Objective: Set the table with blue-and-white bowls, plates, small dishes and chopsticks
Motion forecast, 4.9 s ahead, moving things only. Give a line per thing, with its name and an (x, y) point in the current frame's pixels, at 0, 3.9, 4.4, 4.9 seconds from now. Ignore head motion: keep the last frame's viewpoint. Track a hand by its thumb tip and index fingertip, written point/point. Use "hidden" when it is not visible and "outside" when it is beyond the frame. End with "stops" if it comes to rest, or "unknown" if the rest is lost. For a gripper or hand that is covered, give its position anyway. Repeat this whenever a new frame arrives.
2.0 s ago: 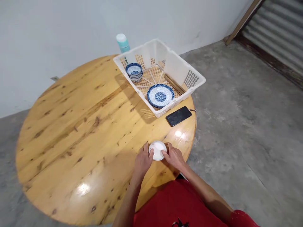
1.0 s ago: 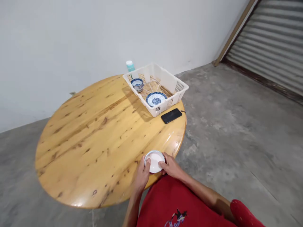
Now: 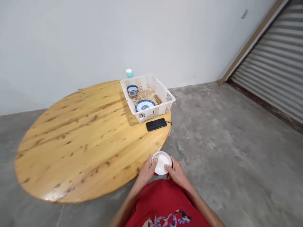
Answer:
stack of small white dishes: (161, 163) (144, 90) stops
left hand: (157, 159)/(158, 160) (144, 90)/(143, 91) (144, 90)/(144, 92) unknown
right hand: (164, 166)/(164, 162) (145, 87)/(143, 88) (145, 87)/(143, 88) (150, 83)/(148, 85)

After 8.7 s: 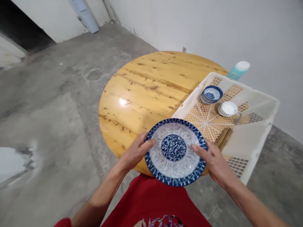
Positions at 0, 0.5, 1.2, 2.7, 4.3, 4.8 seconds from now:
stack of blue-and-white plates: (175, 151) (134, 179) (60, 198) (122, 109) (150, 90) (152, 88)
left hand: (156, 140)/(160, 134) (120, 170)/(124, 166) (42, 199)/(51, 194) (121, 100)/(126, 101) (147, 85)/(147, 86) (148, 83)/(148, 83)
right hand: (192, 146)/(189, 139) (148, 172)/(149, 165) (75, 187)/(79, 185) (125, 113)/(128, 116) unknown

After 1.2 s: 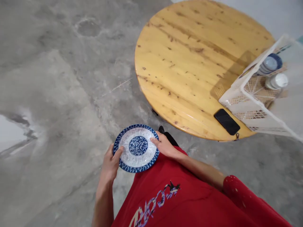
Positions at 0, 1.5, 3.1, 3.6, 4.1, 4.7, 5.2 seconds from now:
stack of blue-and-white plates: (137, 148) (176, 68) (197, 52) (199, 50) (200, 48) stops
blue-and-white plate: hidden hidden hidden hidden hidden (202, 43) (195, 59)
left hand: (123, 147)/(123, 146) (175, 55)/(176, 59) (193, 43)/(192, 45) (195, 41)/(194, 42) (198, 33)/(195, 35) (195, 32)/(192, 33) unknown
right hand: (151, 139)/(149, 139) (182, 72)/(180, 76) unknown

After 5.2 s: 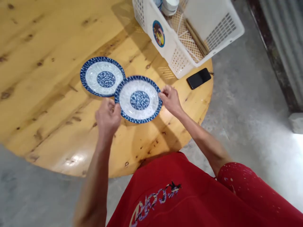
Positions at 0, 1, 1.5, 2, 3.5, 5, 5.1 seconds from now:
blue-and-white plate: (139, 100) (154, 125) stops
right hand: (160, 93)/(163, 96) (170, 126)/(171, 126) (168, 125)/(169, 125) (177, 135)/(175, 138) (164, 133)/(165, 137) (170, 142)/(169, 145) (174, 143)/(172, 146)

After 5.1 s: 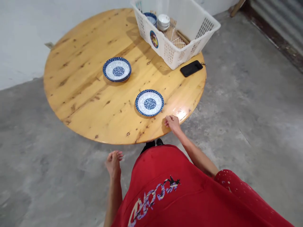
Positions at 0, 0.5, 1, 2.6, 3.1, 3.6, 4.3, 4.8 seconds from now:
blue-and-white plate: hidden hidden hidden hidden hidden hidden (117, 71) (105, 68)
left hand: (117, 152)/(118, 152) (123, 179)/(124, 180) (95, 172)/(98, 171) unknown
right hand: (167, 117)/(166, 120) (169, 125)/(167, 126) (156, 142)/(155, 142) (149, 115)/(149, 116) (148, 114)/(148, 116) (140, 105)/(141, 106) (129, 75)/(130, 77) (119, 76)/(122, 79)

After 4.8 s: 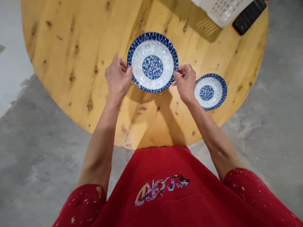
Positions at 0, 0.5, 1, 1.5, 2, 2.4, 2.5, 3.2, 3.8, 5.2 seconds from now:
blue-and-white plate: (152, 63) (133, 116) (140, 117) (141, 117) (142, 116) (142, 116) (141, 115) (141, 114) (139, 115) (140, 125)
left hand: (130, 69)/(127, 71) (116, 117)/(114, 117) (123, 116)/(121, 116) (124, 116)/(124, 115) (126, 113)/(126, 114) (125, 113)/(125, 114) (125, 113)/(125, 113) (124, 112)/(123, 112) (124, 112)/(123, 114) (108, 171)/(111, 168)
right hand: (175, 70)/(174, 72) (151, 118)/(154, 117) (156, 119)/(157, 119) (158, 121)/(159, 120) (159, 119)/(161, 117) (159, 119)/(160, 118) (158, 119)/(160, 118) (157, 118)/(158, 118) (158, 119)/(159, 119) (168, 171)/(168, 167)

